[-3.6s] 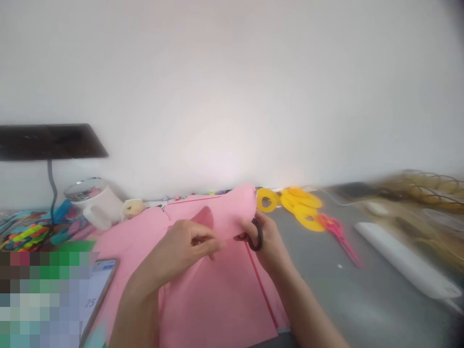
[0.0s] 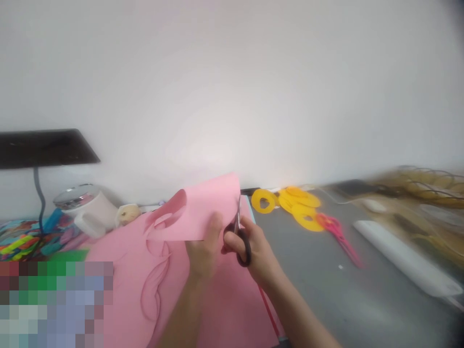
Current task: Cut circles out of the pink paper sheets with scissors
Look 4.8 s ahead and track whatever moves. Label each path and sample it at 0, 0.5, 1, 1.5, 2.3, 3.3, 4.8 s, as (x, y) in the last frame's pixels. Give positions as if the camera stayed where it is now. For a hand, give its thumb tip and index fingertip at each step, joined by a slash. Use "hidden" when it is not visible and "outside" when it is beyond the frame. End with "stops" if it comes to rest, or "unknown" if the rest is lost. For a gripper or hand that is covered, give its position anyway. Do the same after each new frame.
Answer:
left hand: (220, 214)/(215, 217) (223, 215)/(218, 221) (223, 216)/(216, 224) (223, 217)/(214, 226) (224, 215)/(217, 212) (225, 219)/(217, 220) (224, 217)/(223, 229)

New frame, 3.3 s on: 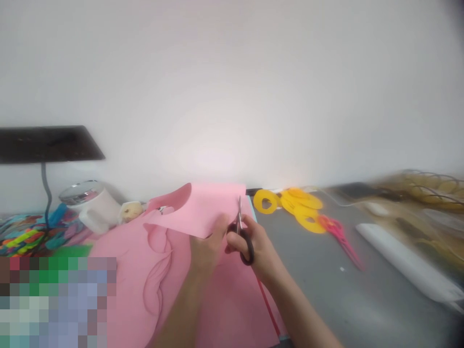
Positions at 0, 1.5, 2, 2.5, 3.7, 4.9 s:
left hand: (228, 218)/(220, 218) (227, 216)/(225, 227) (227, 216)/(224, 225) (227, 217)/(222, 231) (226, 218)/(220, 230) unknown
right hand: (222, 233)/(229, 227) (220, 236)/(226, 225) (217, 239)/(226, 222) (219, 238)/(225, 224) (215, 244)/(228, 225) (219, 242)/(224, 228)

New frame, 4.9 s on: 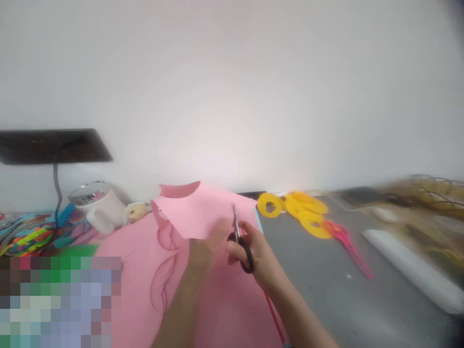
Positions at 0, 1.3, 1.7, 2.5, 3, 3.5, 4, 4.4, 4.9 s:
right hand: (224, 245)/(229, 230) (224, 243)/(230, 234) (224, 245)/(229, 235) (219, 250)/(233, 243) (219, 252)/(233, 242) (223, 248)/(230, 240) (226, 247)/(232, 241) (226, 246)/(229, 238) (223, 246)/(230, 244)

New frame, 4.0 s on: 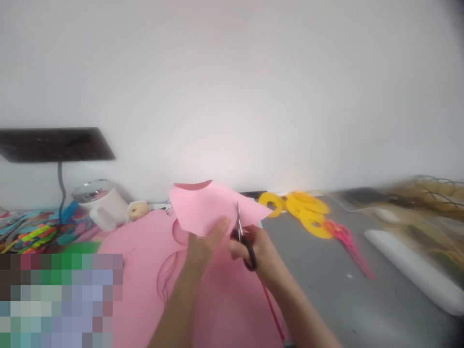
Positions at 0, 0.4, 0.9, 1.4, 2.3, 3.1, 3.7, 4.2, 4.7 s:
pink paper sheet with cut-outs: (215, 205) (215, 205) (215, 205) (217, 207) (218, 207) (217, 207) (225, 203) (214, 202) (215, 201)
black-handled scissors: (241, 234) (240, 235) (239, 235) (239, 235) (240, 234) (240, 234) (243, 233) (235, 237) (232, 239)
left hand: (228, 216)/(225, 212) (226, 216)/(224, 215) (224, 215)/(221, 211) (230, 217)/(221, 217) (228, 218)/(217, 209) (228, 218)/(221, 213) (230, 216)/(227, 211) (214, 210)/(214, 212) (216, 212)/(215, 210)
right hand: (227, 246)/(233, 240) (226, 244)/(230, 237) (223, 244)/(231, 242) (223, 243)/(229, 237) (223, 242)/(228, 228) (224, 243)/(234, 239) (223, 240)/(235, 232) (222, 254)/(224, 243) (220, 252)/(220, 244)

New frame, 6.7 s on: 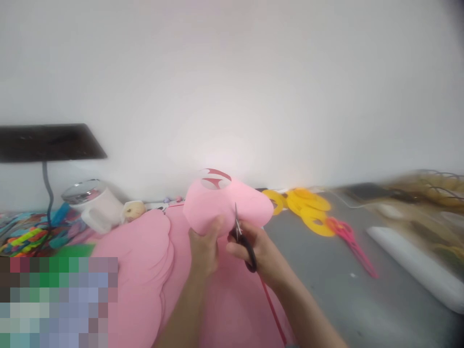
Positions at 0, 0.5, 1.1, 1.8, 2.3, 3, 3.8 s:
left hand: (223, 217)/(214, 206) (224, 218)/(215, 205) (223, 214)/(215, 205) (223, 215)/(214, 205) (223, 215)/(219, 215) stops

